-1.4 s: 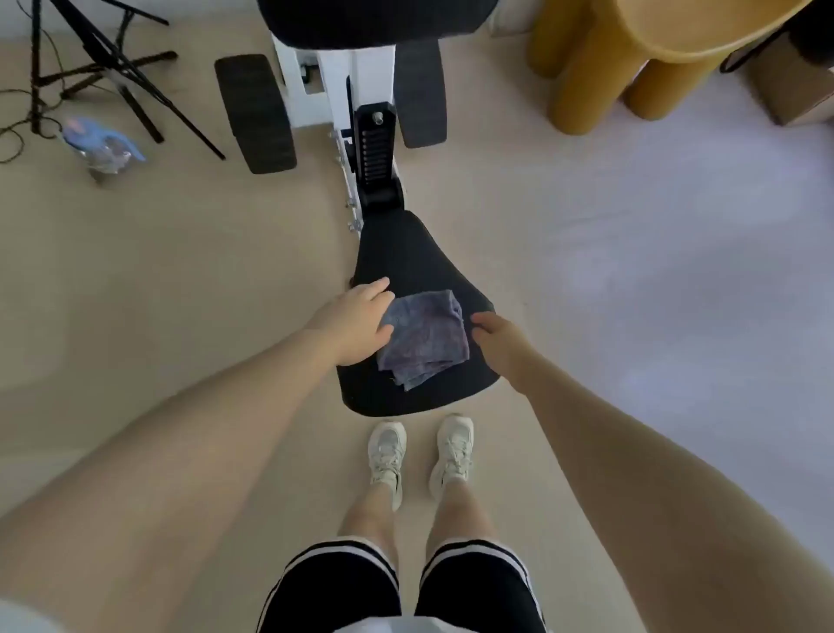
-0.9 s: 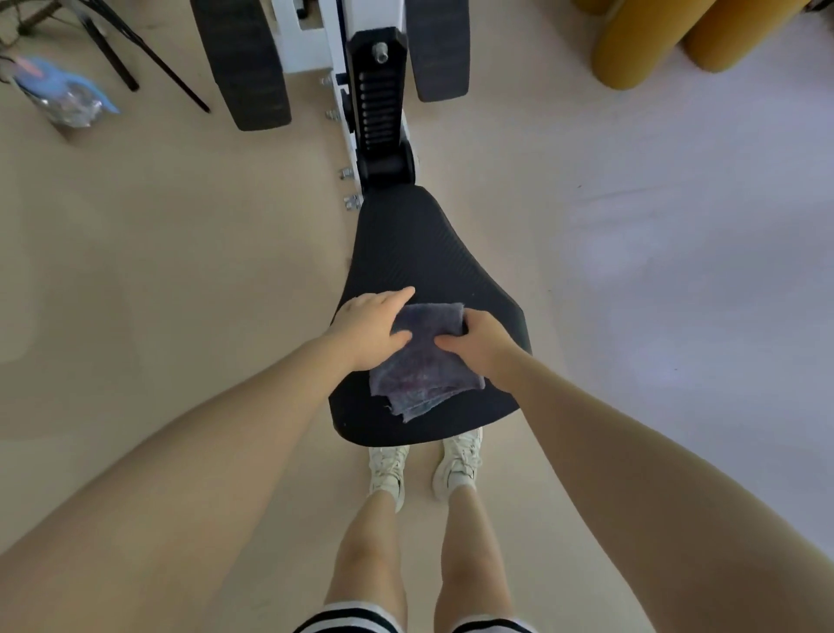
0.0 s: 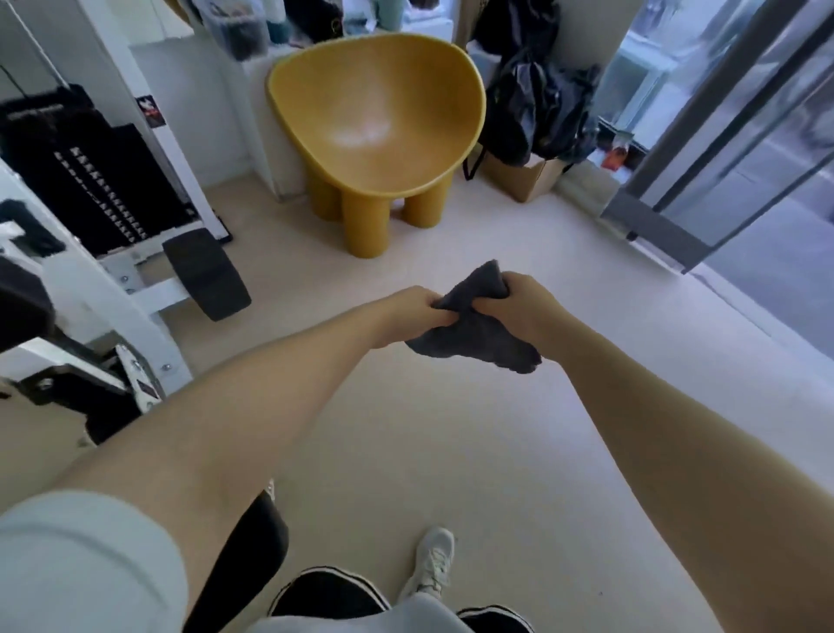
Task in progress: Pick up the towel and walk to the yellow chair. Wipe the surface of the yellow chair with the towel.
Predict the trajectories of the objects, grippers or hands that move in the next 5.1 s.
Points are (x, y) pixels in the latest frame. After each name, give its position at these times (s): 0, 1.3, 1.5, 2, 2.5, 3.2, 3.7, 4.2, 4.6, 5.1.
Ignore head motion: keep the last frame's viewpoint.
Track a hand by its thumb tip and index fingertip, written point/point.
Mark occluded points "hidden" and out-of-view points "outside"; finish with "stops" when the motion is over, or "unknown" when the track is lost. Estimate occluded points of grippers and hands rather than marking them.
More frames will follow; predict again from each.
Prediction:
small grey-blue towel: (476, 326) (460, 38) (429, 45) (325, 64) (311, 116) (296, 127) (302, 135) (290, 117) (297, 134) (318, 155)
left hand: (457, 313)/(459, 323) (441, 51)/(445, 47) (408, 55)/(412, 50) (312, 57)/(315, 61) (293, 122)/(277, 102) (292, 128)/(279, 113) (293, 130)/(284, 116) (300, 135)/(291, 123) stops
right hand: (473, 298)/(480, 307) (458, 23)/(458, 26) (427, 38)/(420, 37) (330, 79)/(318, 70) (309, 110)/(305, 108) (303, 138)/(290, 127) (310, 145)/(295, 138) (298, 131)/(282, 116) (306, 142)/(290, 133) (325, 163)/(312, 154)

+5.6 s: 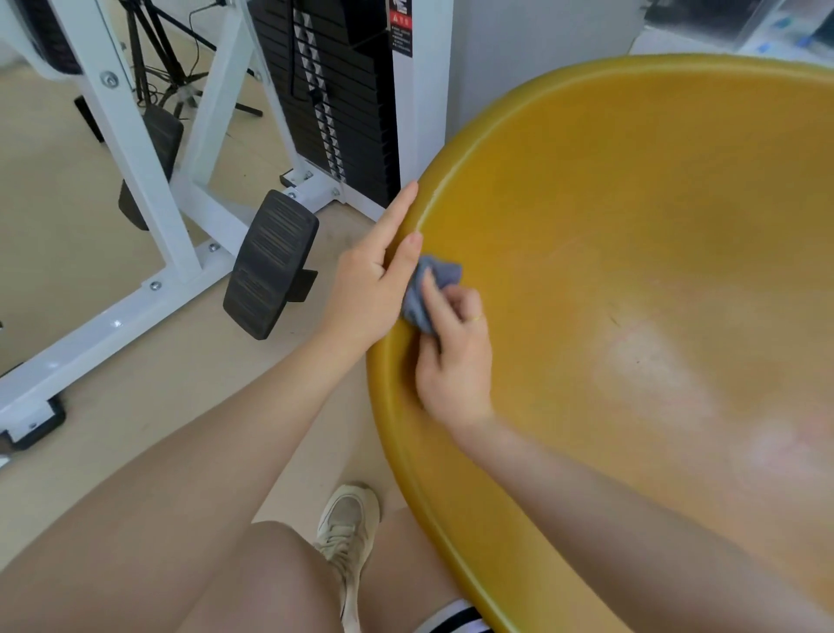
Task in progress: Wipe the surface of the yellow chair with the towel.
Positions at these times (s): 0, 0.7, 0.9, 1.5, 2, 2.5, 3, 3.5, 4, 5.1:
small grey-blue towel: (427, 288) (421, 353) (421, 384) (420, 364) (485, 320) (486, 343) (460, 381) (472, 430) (512, 406) (533, 470)
left hand: (414, 231)/(411, 175) (410, 268)/(389, 211) (409, 268)/(387, 215) (403, 293)/(380, 235) (409, 303)/(381, 236) (408, 307)/(384, 236) (422, 363)/(433, 301) (450, 454)/(465, 344) (450, 481)/(471, 373) (468, 527)/(496, 418)
right hand: (434, 324)/(422, 267) (436, 385)/(409, 329) (446, 406)/(409, 359) (431, 401)/(411, 341) (497, 356)/(488, 303) (500, 386)/(487, 332) (472, 422)/(453, 365) (496, 473)/(471, 415) (529, 440)/(510, 389) (551, 505)/(536, 452)

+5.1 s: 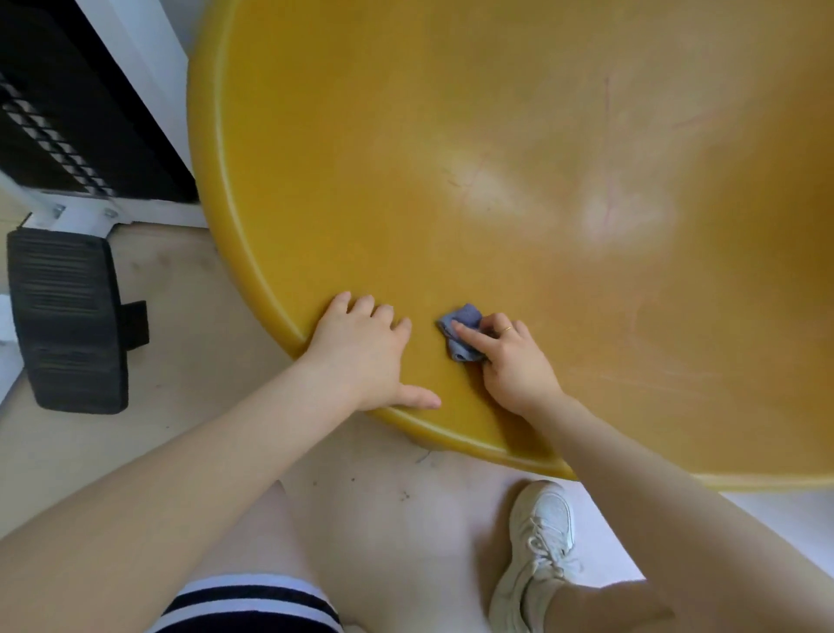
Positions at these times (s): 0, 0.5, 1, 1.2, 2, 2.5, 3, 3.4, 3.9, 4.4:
small grey-blue towel: (463, 334) (462, 366) (462, 358) (464, 372) (505, 369) (506, 370) (594, 330) (525, 318) (490, 329) (442, 279)
left hand: (439, 401)/(410, 306) (455, 412)/(420, 307) (455, 418)/(431, 317) (453, 421)/(432, 324) (456, 421)/(434, 330) (517, 444)/(478, 330) (532, 422)/(474, 324) (532, 420)/(475, 321) (496, 392)/(447, 300) (433, 337)/(370, 232)
right hand: (490, 349)/(456, 320) (496, 376)/(451, 360) (482, 376)/(449, 343) (492, 393)/(455, 371) (532, 392)/(500, 362) (526, 398)/(488, 376) (618, 355)/(584, 320) (559, 334)/(519, 313) (519, 354)/(480, 343) (466, 303)/(430, 284)

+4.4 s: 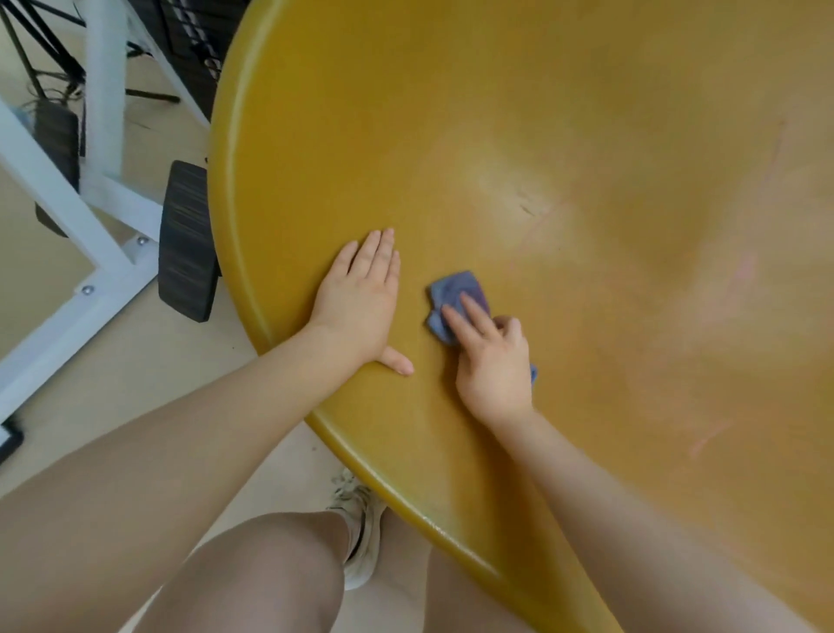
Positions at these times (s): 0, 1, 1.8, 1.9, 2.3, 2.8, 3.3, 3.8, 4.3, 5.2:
small grey-blue towel: (457, 308) (390, 191) (429, 134) (426, 152) (418, 203) (425, 242) (445, 209) (492, 110) (446, 140) outside
left hand: (417, 365)/(394, 237) (375, 257)/(354, 122) (386, 263)/(367, 127) (387, 263)/(370, 128) (396, 267)/(385, 143) (408, 269)/(400, 156) (411, 271)/(406, 162) (413, 270)/(407, 162) (426, 212)/(424, 106) (453, 143)/outside
right hand: (470, 343)/(446, 309) (380, 223)/(374, 183) (419, 167)/(429, 127) (426, 186)/(424, 142) (431, 243)/(412, 198) (438, 280)/(416, 242) (461, 252)/(441, 198) (508, 160)/(492, 94) (433, 177)/(436, 131) (575, 3)/outside

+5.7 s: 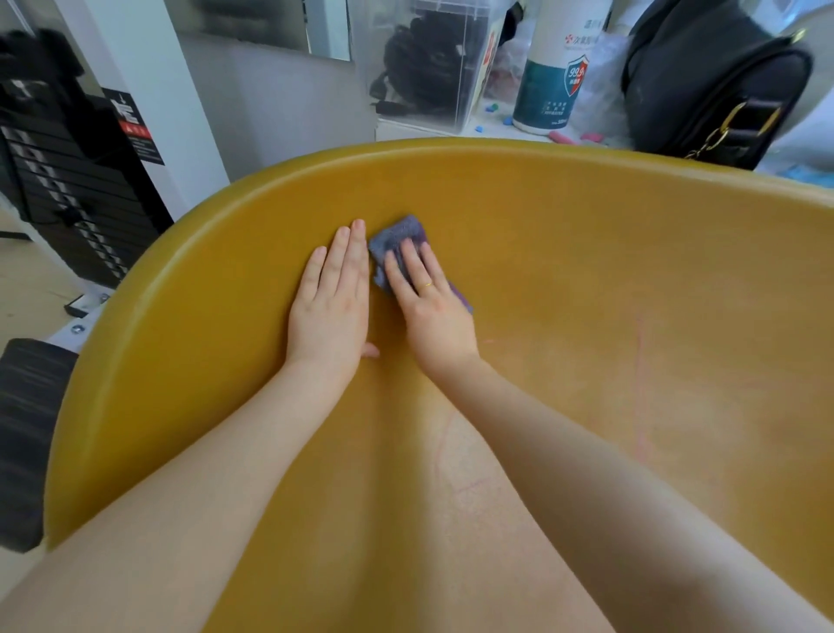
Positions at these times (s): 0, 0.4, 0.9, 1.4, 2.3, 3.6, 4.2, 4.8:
small grey-blue towel: (400, 255) (406, 307) (419, 325) (418, 343) (445, 343) (454, 374) (443, 372) (445, 378)
left hand: (377, 339)/(361, 224) (364, 429)/(354, 311) (369, 430)/(365, 316) (378, 430)/(371, 319) (381, 429)/(374, 321) (401, 436)/(404, 331) (369, 497)/(364, 372) (370, 496)/(365, 372)
right hand: (411, 297)/(393, 266) (431, 353)/(404, 300) (437, 357)/(418, 330) (434, 375)/(418, 343) (454, 367)/(435, 332) (466, 394)/(444, 378) (451, 390)/(436, 377) (455, 396)/(435, 381)

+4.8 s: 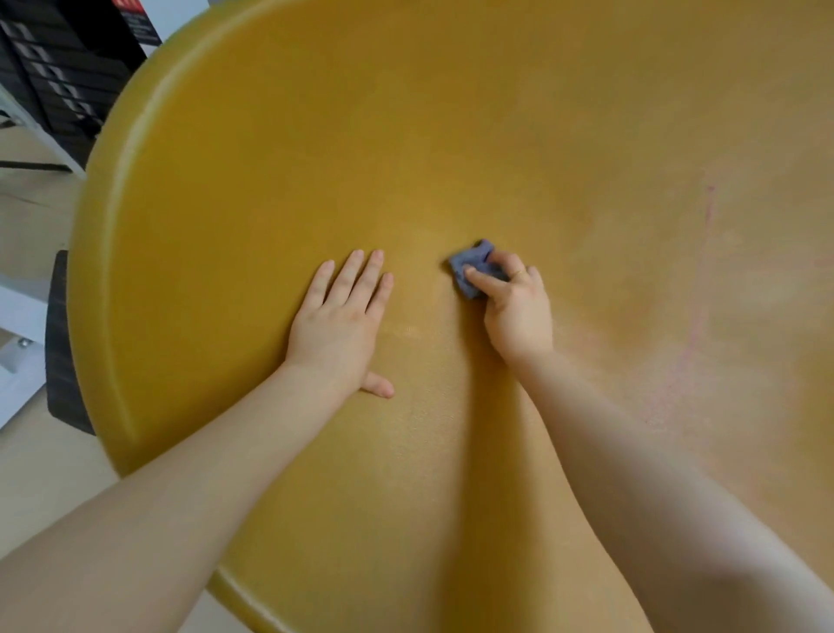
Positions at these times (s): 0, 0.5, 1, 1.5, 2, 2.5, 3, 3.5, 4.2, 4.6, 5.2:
small grey-blue towel: (476, 269) (401, 367) (427, 355) (507, 290) (511, 334) (464, 432) (493, 371) (500, 347) (489, 394) (449, 488) (463, 552)
left hand: (399, 381)/(389, 256) (376, 409)/(377, 269) (385, 425)/(372, 302) (407, 430)/(392, 318) (417, 431)/(404, 325) (432, 433)/(412, 322) (430, 431)/(412, 325) (376, 518)/(337, 389) (375, 505)/(347, 406) (384, 505)/(360, 404) (422, 529)/(421, 426)
right hand: (487, 288)/(465, 274) (426, 398)/(392, 367) (413, 385)/(416, 364) (508, 312)/(491, 283) (527, 355)/(499, 328) (494, 464)/(452, 440) (505, 393)/(479, 361) (520, 370)/(493, 331) (511, 413)/(479, 373) (454, 518)/(443, 501) (456, 577)/(448, 556)

